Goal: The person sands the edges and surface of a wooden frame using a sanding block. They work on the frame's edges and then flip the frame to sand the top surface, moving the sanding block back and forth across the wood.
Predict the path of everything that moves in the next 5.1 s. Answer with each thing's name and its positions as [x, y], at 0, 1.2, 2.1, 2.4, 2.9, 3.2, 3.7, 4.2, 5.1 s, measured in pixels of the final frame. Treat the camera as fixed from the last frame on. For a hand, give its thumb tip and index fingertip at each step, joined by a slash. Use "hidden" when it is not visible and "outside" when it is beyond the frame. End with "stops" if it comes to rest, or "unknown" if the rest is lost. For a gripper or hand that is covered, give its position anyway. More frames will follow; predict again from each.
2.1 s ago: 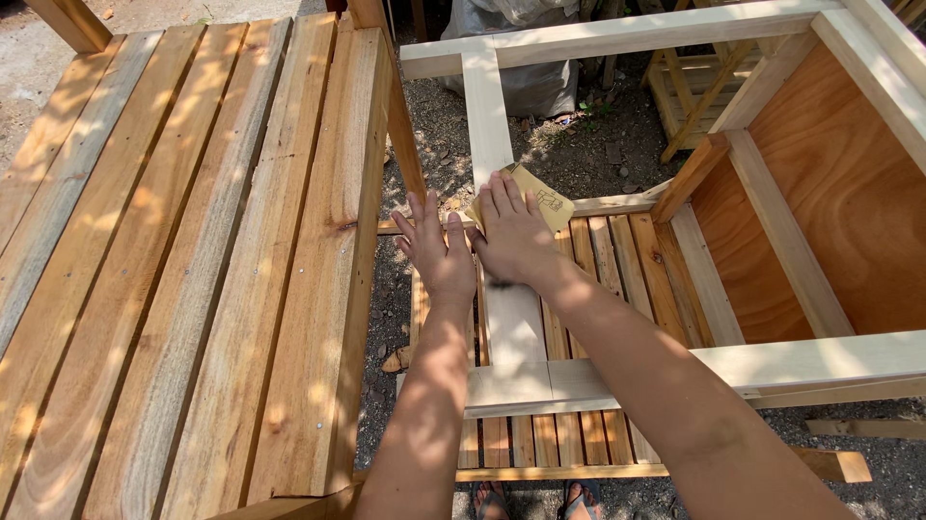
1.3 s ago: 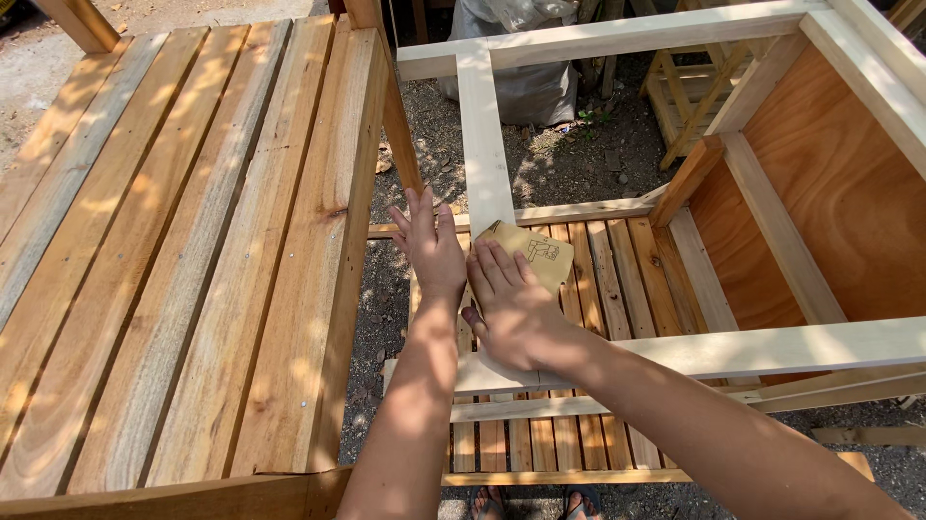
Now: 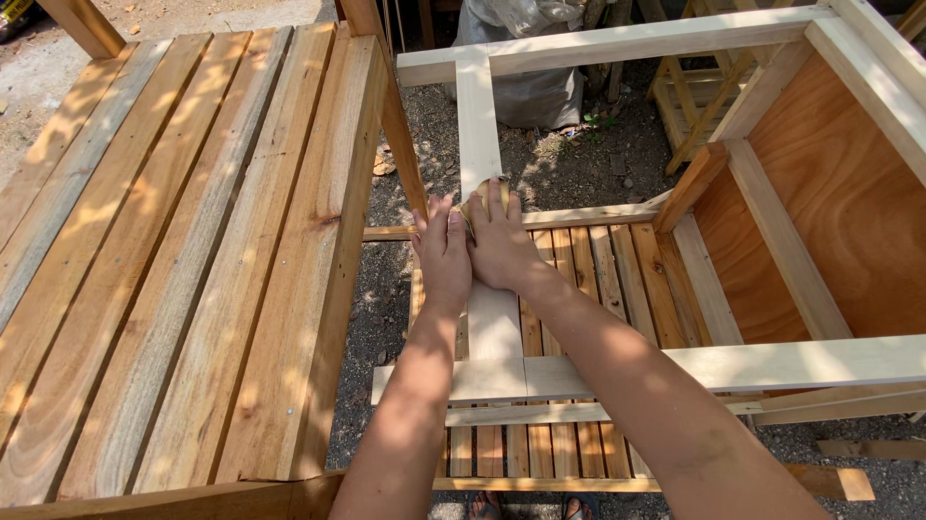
tan sandpaper sheet: [493, 196] [492, 217] [518, 212] [519, 230] [520, 241] [516, 213] [518, 218] [520, 221] [506, 190]
left hand: [453, 216]/[451, 197] [445, 204]/[450, 190] [454, 195]/[460, 179] [454, 195]/[461, 179] [457, 197]/[458, 181] [458, 201]/[453, 184] [455, 209]/[435, 186] [454, 204]/[436, 183] [440, 200]/[425, 182]
right hand: [466, 239]/[478, 193] [466, 274]/[473, 220] [470, 242]/[481, 185] [472, 270]/[477, 216] [473, 285]/[476, 231] [468, 263]/[468, 206] [468, 265]/[472, 209] [468, 266]/[476, 212] [452, 226]/[456, 181]

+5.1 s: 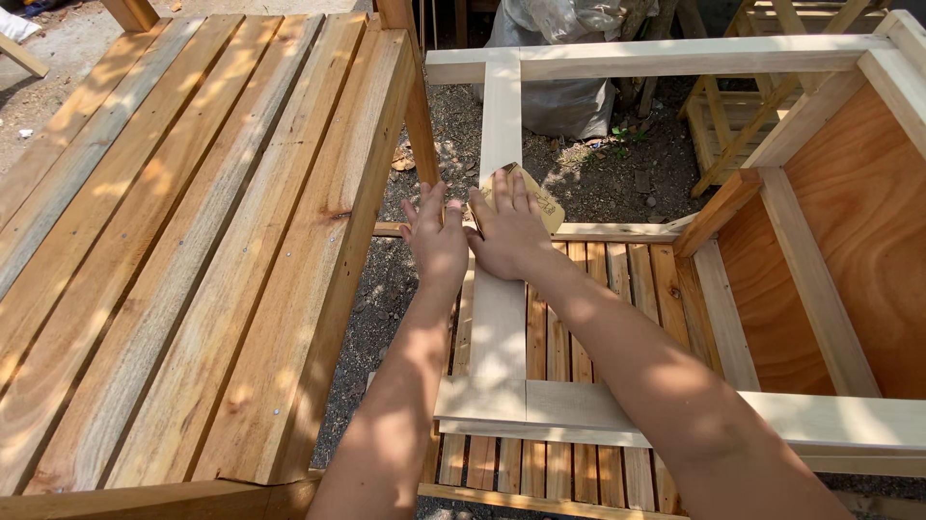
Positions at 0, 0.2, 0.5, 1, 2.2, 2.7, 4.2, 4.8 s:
tan sandpaper sheet: [525, 199] [508, 203] [509, 195] [503, 208] [529, 226] [523, 259] [501, 254] [520, 204]
left hand: [456, 203]/[442, 183] [460, 198]/[445, 178] [470, 182]/[460, 164] [473, 179]/[470, 165] [447, 266]/[429, 238] [428, 270]/[415, 243] [454, 250]/[445, 225] [463, 214]/[454, 194]
right hand: [465, 232]/[474, 185] [471, 253]/[479, 201] [475, 241]/[489, 192] [479, 252]/[494, 202] [463, 253]/[483, 207] [449, 314]/[457, 263] [467, 312]/[472, 252] [468, 248]/[476, 192]

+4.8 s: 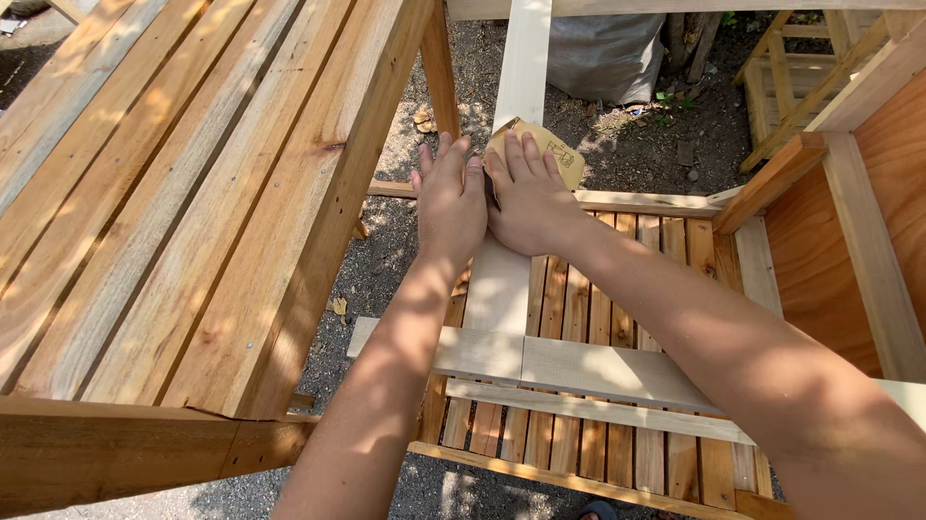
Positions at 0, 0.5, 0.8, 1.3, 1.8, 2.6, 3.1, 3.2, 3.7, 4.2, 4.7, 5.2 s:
tan sandpaper sheet: [538, 153] [542, 126] [543, 156] [532, 137] [532, 95] [555, 50] [554, 144] [557, 143] [553, 145] [539, 117] [536, 92] [880, 30]
left hand: [474, 160]/[467, 139] [481, 144]/[472, 122] [488, 145]/[471, 118] [483, 131]/[471, 116] [505, 82]/[496, 76] [516, 90]/[509, 68] [517, 89]/[507, 66] [518, 95]/[506, 71] [521, 100]/[505, 75] [512, 100]/[501, 76] [503, 97]/[498, 78] [548, 101]/[540, 69]
right hand: [478, 199]/[491, 139] [486, 169]/[503, 114] [489, 217]/[496, 148] [503, 191]/[507, 134] [512, 120]/[528, 75] [539, 41]/[510, 65] [541, 141]/[520, 165] [545, 144]/[521, 167] [548, 149]/[513, 160] [531, 103]/[538, 93] [525, 81]/[538, 69] [856, 83]/[888, 2]

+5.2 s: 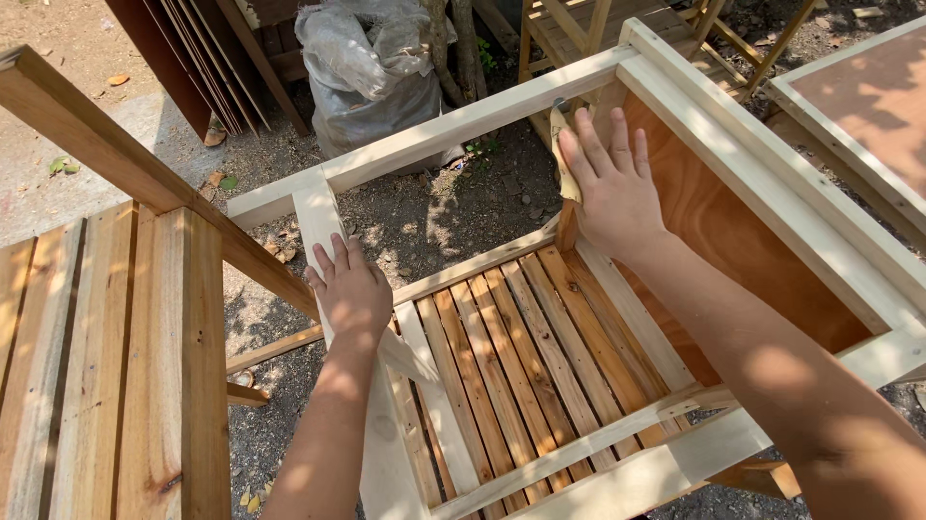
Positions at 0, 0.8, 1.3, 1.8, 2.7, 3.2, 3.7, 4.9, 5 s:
tan sandpaper sheet: [569, 152] [758, 192] [740, 173] [722, 150] [700, 151] [671, 177] [660, 178] [573, 113] [578, 111]
left hand: [370, 263]/[349, 236] [621, 219]/[597, 195] [628, 221]/[602, 201] [653, 218]/[633, 194] [708, 205]/[689, 158] [697, 193]/[656, 176] [698, 202]/[671, 171] [616, 83]/[589, 74] [621, 82]/[593, 72]
right hand: [575, 188]/[562, 134] [745, 248]/[713, 202] [726, 231]/[699, 187] [705, 206]/[677, 163] [732, 202]/[692, 190] [683, 139]/[665, 116] [673, 110]/[654, 102] [671, 109]/[645, 107] [673, 108]/[644, 107]

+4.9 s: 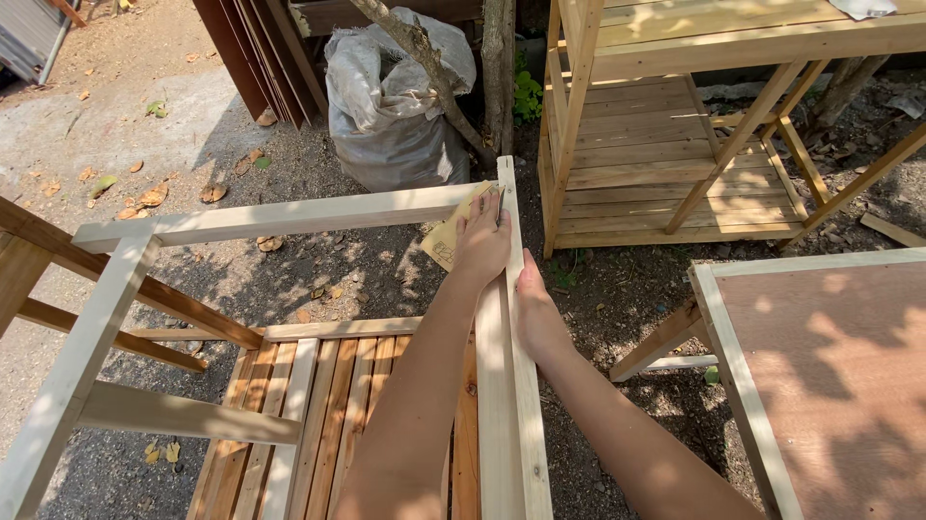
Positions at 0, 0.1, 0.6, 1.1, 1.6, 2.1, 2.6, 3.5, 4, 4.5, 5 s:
tan sandpaper sheet: [456, 228] [458, 229] [462, 229] [465, 257] [465, 404] [471, 430] [466, 248] [488, 258] [523, 238] [518, 167] [506, 179]
left hand: [507, 211]/[494, 189] [508, 213]/[495, 191] [507, 210]/[495, 186] [508, 244]/[501, 212] [521, 350]/[507, 306] [523, 377]/[517, 336] [509, 228]/[496, 197] [504, 279]/[506, 278] [495, 249]/[490, 226] [488, 227]/[475, 200] [490, 227]/[474, 205]
right hand: [527, 268]/[524, 250] [529, 268]/[524, 249] [525, 274]/[522, 255] [532, 264]/[527, 253] [523, 264]/[520, 249] [531, 310]/[532, 290] [517, 283]/[516, 260] [526, 279]/[505, 253] [498, 309]/[518, 244] [481, 200]/[495, 153] [490, 213]/[500, 182]

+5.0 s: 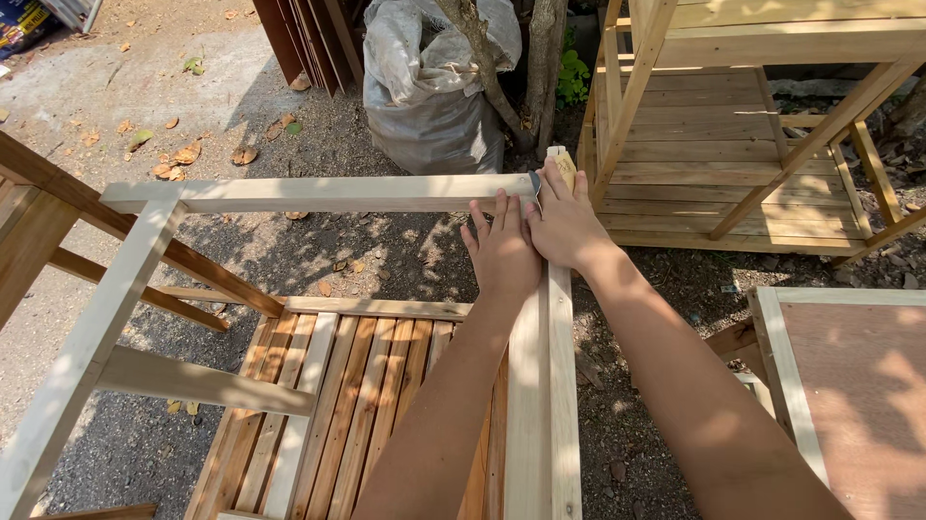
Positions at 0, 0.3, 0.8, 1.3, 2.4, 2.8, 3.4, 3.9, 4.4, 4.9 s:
tan sandpaper sheet: [558, 173] [555, 182] [565, 203] [740, 324] outside stops
pale wooden table frame with plywood top: [540, 335] [540, 335] [540, 335] [540, 335] [515, 416] [513, 411] [500, 379] [570, 403] [627, 459] [468, 392]
left hand: [529, 221]/[513, 195] [527, 219]/[512, 195] [521, 240]/[505, 210] [563, 364]/[482, 316] [571, 412]/[502, 364] [563, 409]/[494, 351] [531, 361]/[489, 326] [630, 404]/[560, 363] [766, 500]/[665, 412] [507, 282]/[531, 283]
right hand: [530, 206]/[543, 172] [537, 210]/[551, 179] [530, 218]/[545, 182] [689, 304]/[686, 259] [558, 380]/[552, 342] [534, 392]/[560, 340] [500, 371]/[536, 297] [586, 322]/[576, 306] [683, 349]/[669, 317] [499, 155]/[501, 130]

